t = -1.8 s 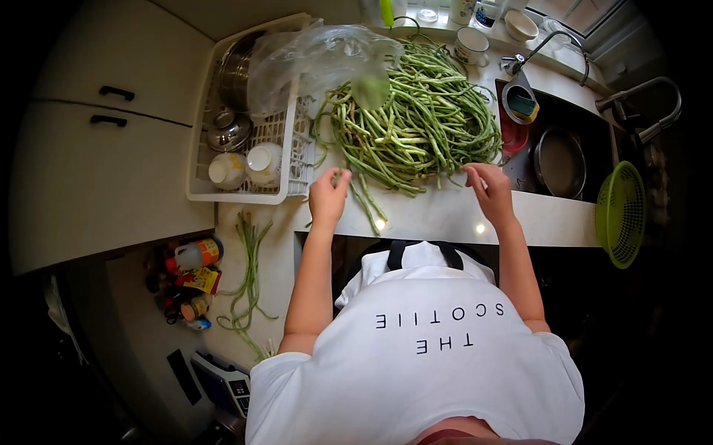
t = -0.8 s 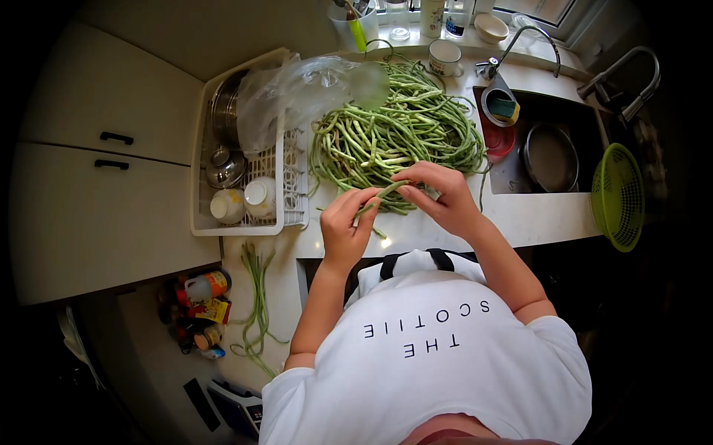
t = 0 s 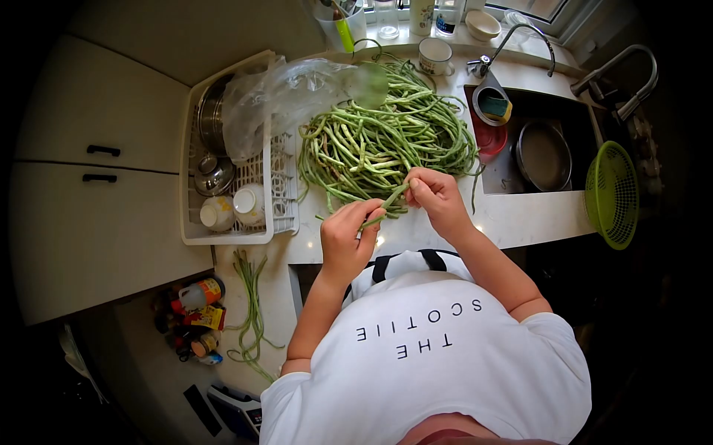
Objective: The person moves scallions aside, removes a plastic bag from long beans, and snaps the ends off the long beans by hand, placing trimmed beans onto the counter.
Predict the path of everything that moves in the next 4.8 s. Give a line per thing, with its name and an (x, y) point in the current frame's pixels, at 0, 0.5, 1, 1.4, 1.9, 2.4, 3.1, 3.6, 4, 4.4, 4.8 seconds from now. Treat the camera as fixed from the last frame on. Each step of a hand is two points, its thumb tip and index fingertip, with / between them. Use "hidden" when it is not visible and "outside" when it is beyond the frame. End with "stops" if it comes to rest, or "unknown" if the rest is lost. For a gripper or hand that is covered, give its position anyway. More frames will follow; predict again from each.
bunch of green long beans: (379, 211) (396, 208) (330, 197) (258, 196) (269, 197) (255, 210) (207, 222) (223, 219) (232, 238) (239, 248) (266, 244)
left hand: (382, 214)/(378, 204) (398, 208)/(396, 197) (333, 193)/(347, 189) (239, 188)/(248, 176) (257, 193)/(256, 177) (235, 209)/(239, 199) (132, 254)/(123, 237) (136, 244)/(126, 228) (144, 248)/(140, 234) (188, 231)/(189, 209) (215, 216)/(220, 195)
right hand: (407, 190)/(408, 197) (431, 180)/(434, 179) (491, 157)/(496, 138) (370, 214)/(353, 200) (331, 199)/(317, 209) (337, 210)/(322, 222) (349, 207)/(344, 198) (392, 195)/(381, 190) (390, 196)/(374, 193) (388, 175)/(383, 164) (397, 137)/(402, 113)

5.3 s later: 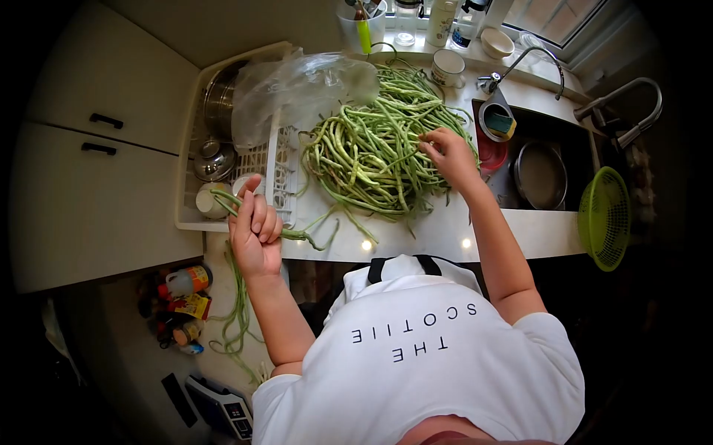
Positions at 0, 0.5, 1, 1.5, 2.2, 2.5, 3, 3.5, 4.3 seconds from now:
bunch of green long beans: (273, 230) (348, 203) (323, 199) (323, 208) (324, 208) (337, 211) (306, 205) (315, 217) (328, 202)
thin green long bean: hidden (399, 158) (375, 173) (370, 180) (383, 166) (414, 174) hidden hidden hidden
pale green long bean: hidden hidden hidden hidden hidden hidden hidden (374, 176) (344, 191)
left hand: (245, 194)/(256, 176) (358, 169)/(374, 167) (314, 166)/(327, 162) (306, 182)/(316, 170) (316, 180)/(326, 171) (348, 188)/(358, 183) (286, 182)/(299, 175) (308, 181)/(318, 176) (319, 174)/(339, 158)
right hand: (419, 147)/(422, 145) (435, 157)/(428, 153) (424, 174)/(423, 165) (421, 182)/(422, 176) (435, 167)/(434, 157) (456, 152)/(447, 151) (467, 164)/(465, 154) (420, 155)/(417, 146) (383, 226)/(401, 218)

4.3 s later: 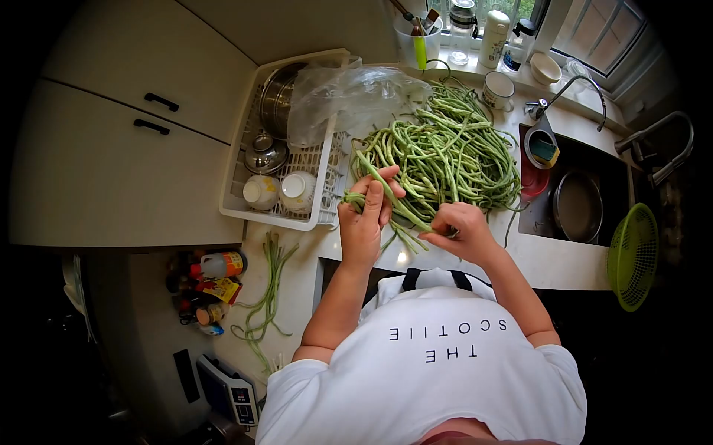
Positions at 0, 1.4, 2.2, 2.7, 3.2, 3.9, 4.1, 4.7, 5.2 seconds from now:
bunch of green long beans: (379, 208) (412, 225) (431, 224) (415, 229) (405, 224) (221, 241) (222, 246) (235, 249) (349, 222)
pale green long bean: (393, 200) (433, 215) (451, 203) (431, 210) (418, 210) (317, 206) (319, 213) (295, 238) hidden
left hand: (375, 181)/(393, 169) (433, 218)/(432, 232) (447, 214)/(446, 217) (435, 215)/(439, 213) (426, 215)/(433, 215) (151, 255)/(168, 239) (147, 256)/(162, 242) (144, 265)/(155, 251) (340, 184)/(355, 182)
right hand: (425, 238)/(442, 232) (453, 202)/(443, 187) (457, 202)/(452, 194) (552, 176)/(552, 172) (519, 191)/(521, 172) (437, 181)/(435, 186) (452, 183)/(438, 184) (449, 195)/(446, 190) (422, 177)/(424, 176)

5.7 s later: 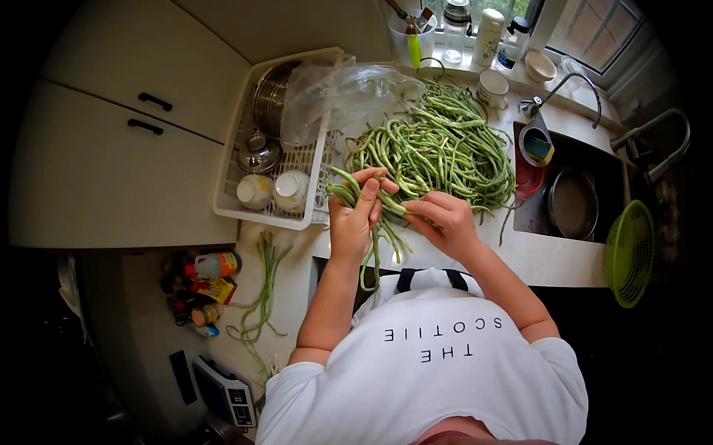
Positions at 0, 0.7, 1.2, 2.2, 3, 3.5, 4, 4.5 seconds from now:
bunch of green long beans: (373, 211) (306, 201) (313, 204) (356, 194) (411, 197) (399, 193) (320, 203) (294, 199)
pale green long bean: (388, 200) (351, 189) (337, 192) hidden hidden hidden hidden hidden
pale green long bean: hidden hidden hidden (413, 163) (439, 176) (413, 153) (384, 177) (363, 170)
left hand: (372, 180)/(381, 169) (263, 177)/(274, 164) (239, 195)/(253, 179) (369, 177)/(372, 161) (436, 188)/(432, 182) (410, 166)/(412, 158) (288, 156)/(299, 159) (226, 164)/(231, 152)
right hand: (411, 217)/(410, 207) (430, 205)/(430, 202) (503, 162)/(497, 158) (411, 173)/(407, 149) (456, 176)/(456, 162) (486, 177)/(486, 143) (437, 194)/(425, 205) (468, 196)/(447, 191)

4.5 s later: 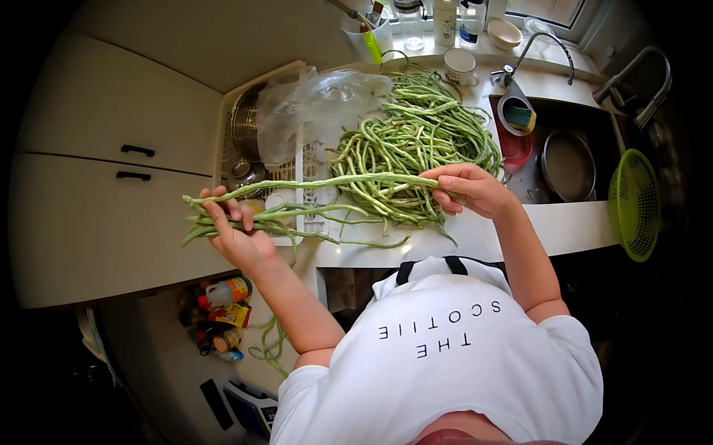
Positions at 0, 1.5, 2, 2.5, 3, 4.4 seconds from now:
bunch of green long beans: (273, 220) (323, 216) (264, 224) (272, 221) (210, 311) (255, 314)
pale green long bean: (329, 181) (348, 198) (302, 198) (325, 189) (227, 331) hidden
left hand: (204, 202)/(208, 189) (303, 183)/(305, 182) (205, 207)/(207, 193) (200, 215)/(196, 204) (142, 320)/(141, 309) (289, 274)/(261, 266)
right hand: (441, 184)/(420, 183) (369, 187)/(365, 209) (412, 196)/(399, 191) (435, 196)/(407, 183) (422, 199)/(415, 199) (420, 198)/(415, 202)

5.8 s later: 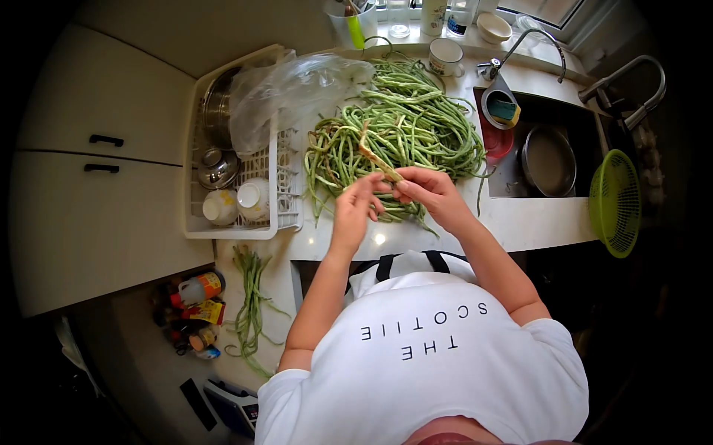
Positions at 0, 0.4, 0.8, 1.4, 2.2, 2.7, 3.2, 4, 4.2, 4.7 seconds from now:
yellowish long bean with brown spots: (377, 161) (374, 176) (406, 194) (403, 205) (389, 206) (351, 185) (367, 177) (380, 225) (393, 220) (382, 194)
left hand: (380, 187)/(385, 180) (378, 187)/(382, 174) (400, 208)/(408, 204) (395, 206)/(406, 216) (393, 209)/(397, 212) (312, 175)/(319, 176) (265, 178)/(269, 187) (308, 187)/(301, 202) (335, 187)/(323, 195) (389, 185)/(395, 184)
right hand: (402, 184)/(390, 177) (410, 207)/(395, 199) (411, 201)/(402, 191) (420, 187)/(405, 185) (422, 197)/(405, 189) (407, 202)/(394, 200) (449, 171)/(420, 171) (439, 165)/(422, 171) (429, 177)/(412, 183) (407, 193)/(397, 178)

